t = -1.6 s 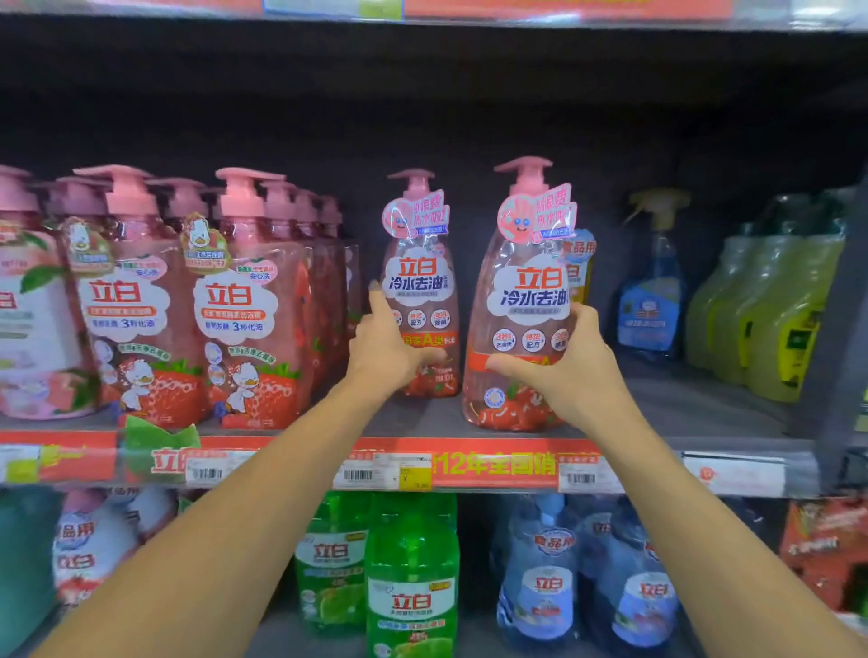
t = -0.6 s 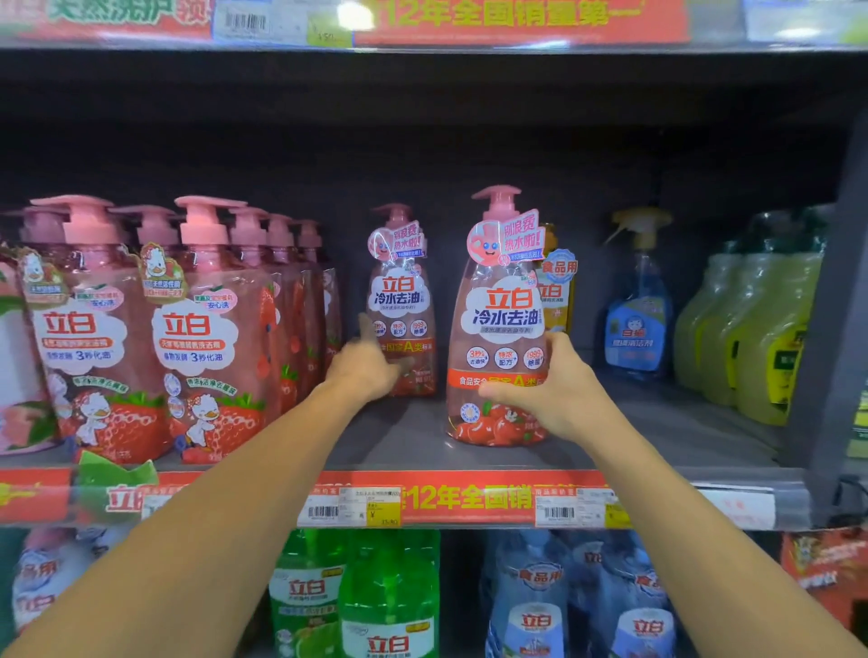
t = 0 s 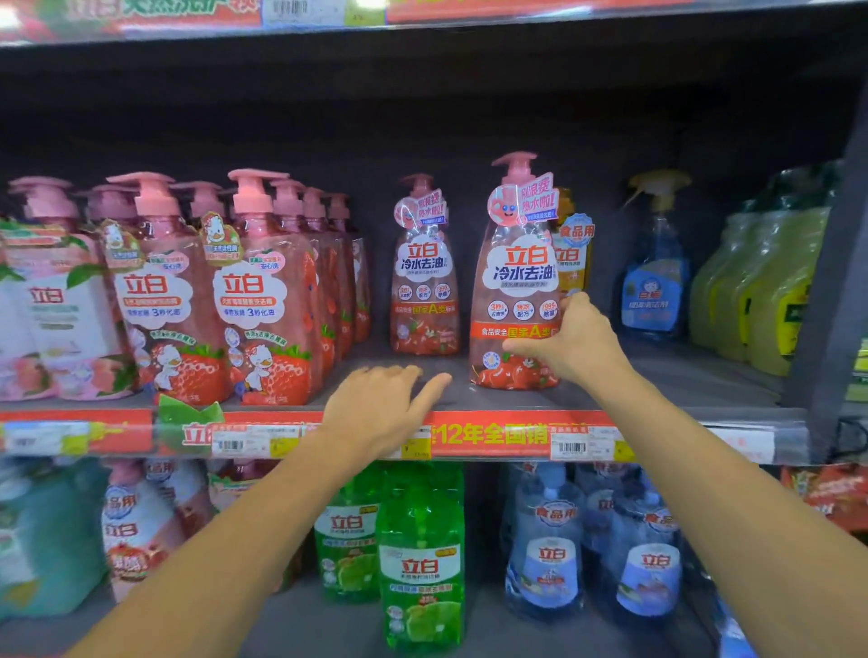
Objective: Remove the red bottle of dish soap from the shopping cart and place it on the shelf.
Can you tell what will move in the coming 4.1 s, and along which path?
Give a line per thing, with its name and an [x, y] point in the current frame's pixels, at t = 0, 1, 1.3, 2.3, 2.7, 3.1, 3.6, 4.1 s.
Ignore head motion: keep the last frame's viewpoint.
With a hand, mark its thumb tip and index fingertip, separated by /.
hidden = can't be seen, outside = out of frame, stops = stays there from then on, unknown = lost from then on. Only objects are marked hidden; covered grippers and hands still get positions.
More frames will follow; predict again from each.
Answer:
red dish soap pump bottle: [517, 285] [501, 271] [496, 305] stops
left hand: [448, 380]/[419, 390] [459, 387]/[415, 391] [453, 394]/[410, 399] outside outside unknown
right hand: [499, 343]/[553, 311] [493, 343]/[534, 314] [488, 351]/[511, 330] outside unknown

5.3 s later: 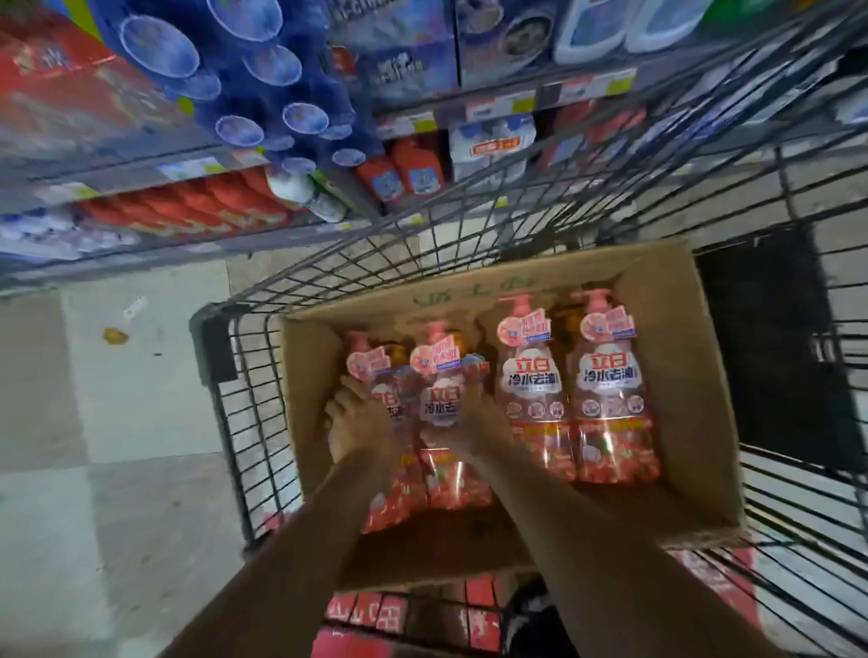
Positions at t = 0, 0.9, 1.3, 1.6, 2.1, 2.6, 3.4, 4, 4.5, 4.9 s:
red dish soap pump bottle: [381, 427] [388, 458] [193, 606] outside hidden hidden hidden hidden hidden hidden
red dish soap pump bottle: [448, 418] [463, 434] [369, 479] outside hidden hidden hidden hidden hidden hidden
left hand: [405, 412]/[336, 377] [419, 475]/[368, 442] [272, 599]/[204, 537] outside unknown
right hand: [419, 429]/[477, 370] [439, 461]/[477, 402] [332, 570]/[370, 453] outside unknown

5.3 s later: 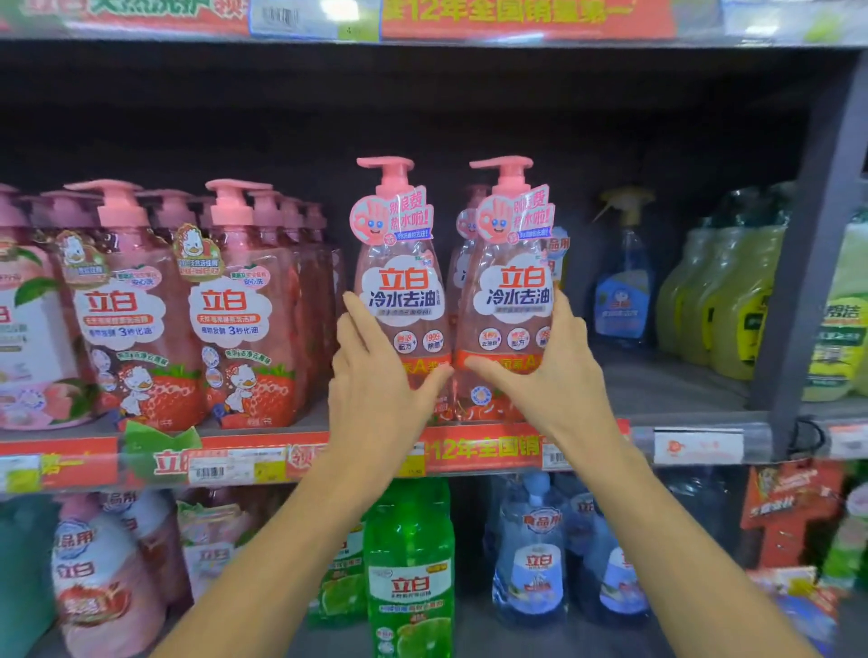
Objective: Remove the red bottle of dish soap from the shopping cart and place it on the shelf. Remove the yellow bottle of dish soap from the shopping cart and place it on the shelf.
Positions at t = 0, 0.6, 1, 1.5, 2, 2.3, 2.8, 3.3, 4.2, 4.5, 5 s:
red dish soap pump bottle: [509, 301] [506, 303] [509, 304] [505, 304] [512, 305] [505, 302] [488, 305] [484, 296] stops
left hand: [453, 361]/[351, 291] [444, 359]/[353, 290] [436, 348]/[359, 281] [429, 349]/[360, 281] [417, 371]/[386, 339] [424, 405]/[381, 432] [426, 416]/[381, 439] [429, 412]/[381, 430] [436, 458]/[399, 386] [440, 641]/[426, 538] outside
right hand: [468, 359]/[540, 290] [468, 363]/[549, 295] [469, 368]/[547, 299] [472, 367]/[546, 298] [477, 371]/[544, 319] [477, 369]/[546, 330] [468, 361]/[532, 321] [469, 355]/[516, 330] [479, 440]/[507, 385] [522, 635]/[552, 553] outside

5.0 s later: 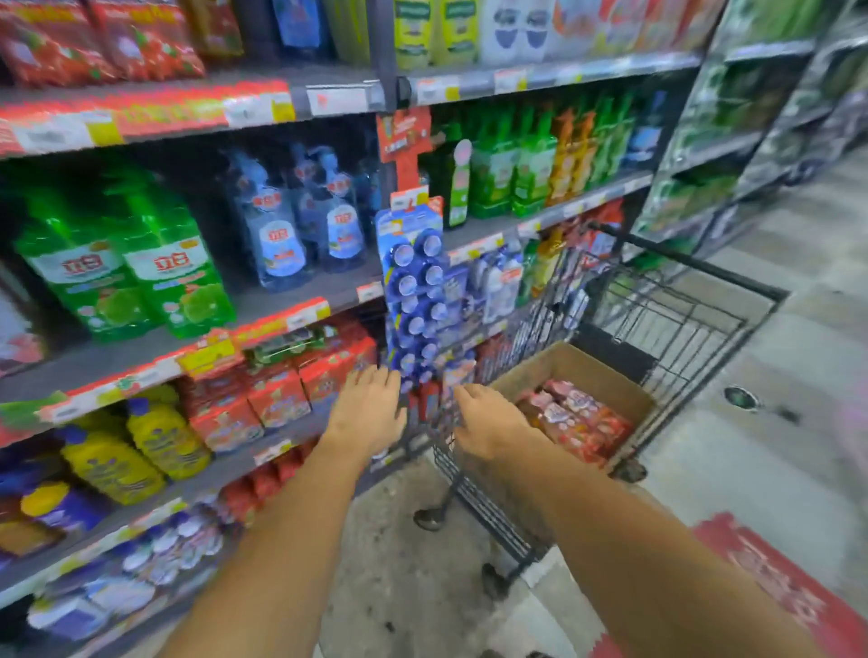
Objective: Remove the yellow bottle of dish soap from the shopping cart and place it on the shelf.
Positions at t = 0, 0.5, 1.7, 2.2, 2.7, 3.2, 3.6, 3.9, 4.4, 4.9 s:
red dish soap pump bottle: [563, 423] [563, 423] [563, 423] [565, 430] [562, 443] [562, 441] [574, 406] [596, 354] [610, 263] [534, 264]
red dish soap pump bottle: [591, 410] [591, 410] [591, 410] [589, 413] [587, 426] [586, 418] [597, 388] [620, 336] [623, 238] [539, 225]
left hand: [403, 407]/[394, 374] [596, 438]/[579, 415] [609, 389]/[591, 383] [577, 415]/[557, 432] [581, 430]/[562, 435] [582, 427]/[552, 433] [598, 394]/[568, 394] [629, 352]/[594, 338] [659, 266]/[619, 249] [604, 271]/[534, 242]
right hand: [457, 426]/[461, 393] [630, 457]/[631, 427] [611, 396]/[610, 385] [593, 415]/[605, 405] [592, 428]/[593, 421] [599, 419]/[592, 408] [620, 391]/[607, 378] [653, 345]/[637, 325] [677, 251]/[642, 220] [605, 252]/[565, 201]

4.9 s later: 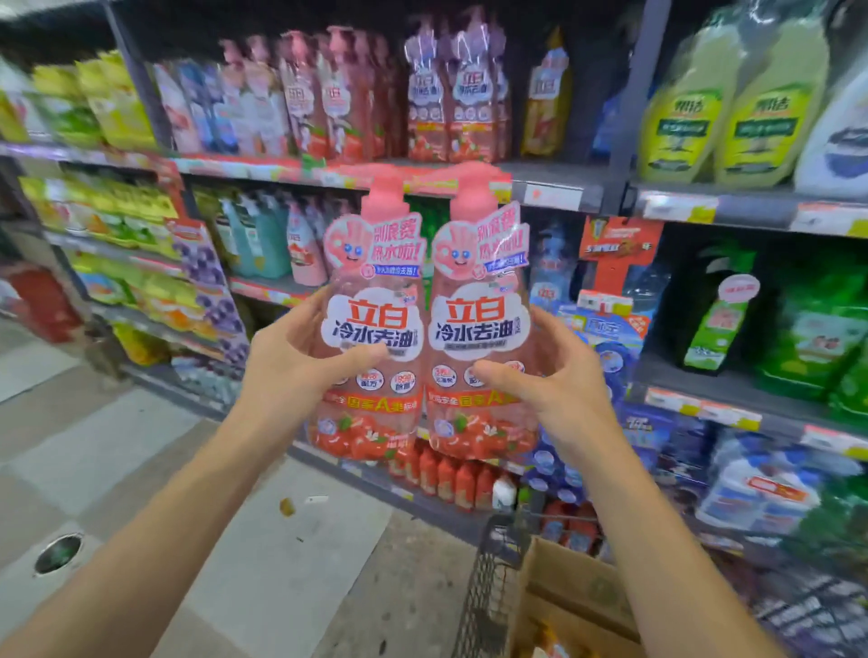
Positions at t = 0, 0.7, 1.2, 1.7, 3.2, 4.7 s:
red dish soap pump bottle: [372, 326] [242, 203] [313, 123] [368, 73] [389, 91] [385, 84]
red dish soap pump bottle: [479, 326] [315, 206] [367, 123] [411, 72] [430, 86] [437, 87]
left hand: [382, 358]/[361, 304] [248, 216]/[234, 168] [312, 128]/[313, 105] [371, 81]/[370, 63] [413, 128]/[373, 80] [410, 162]/[395, 138]
right hand: [473, 375]/[503, 316] [314, 237]/[353, 198] [369, 149]/[392, 116] [410, 89]/[431, 70] [419, 132]/[464, 88] [431, 141]/[482, 113]

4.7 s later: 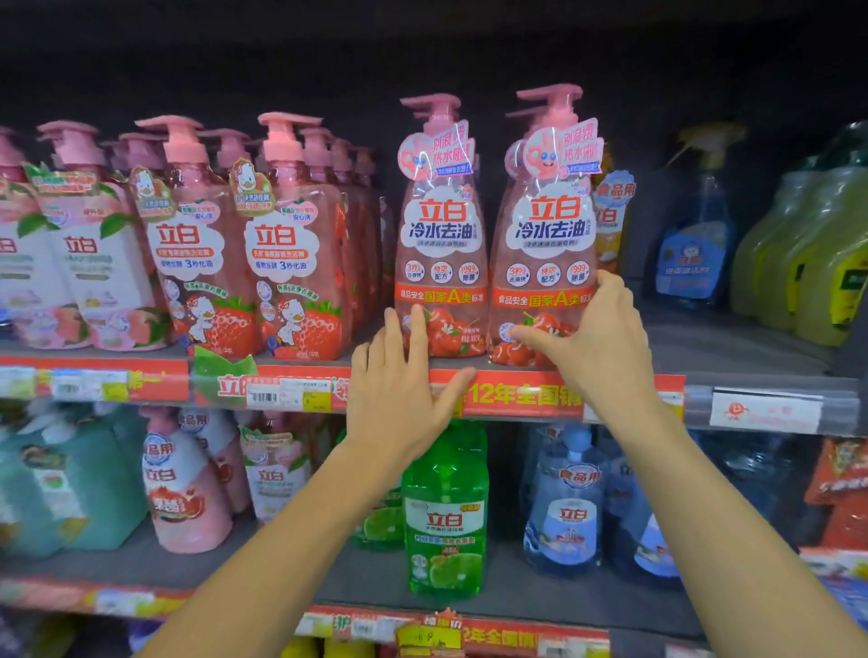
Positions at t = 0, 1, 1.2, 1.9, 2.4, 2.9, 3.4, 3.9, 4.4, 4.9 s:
left hand: [465, 367]/[408, 315] [477, 523]/[445, 442] outside/[501, 609] outside unknown
right hand: [508, 327]/[591, 276] [538, 512]/[593, 443] outside/[667, 631] unknown

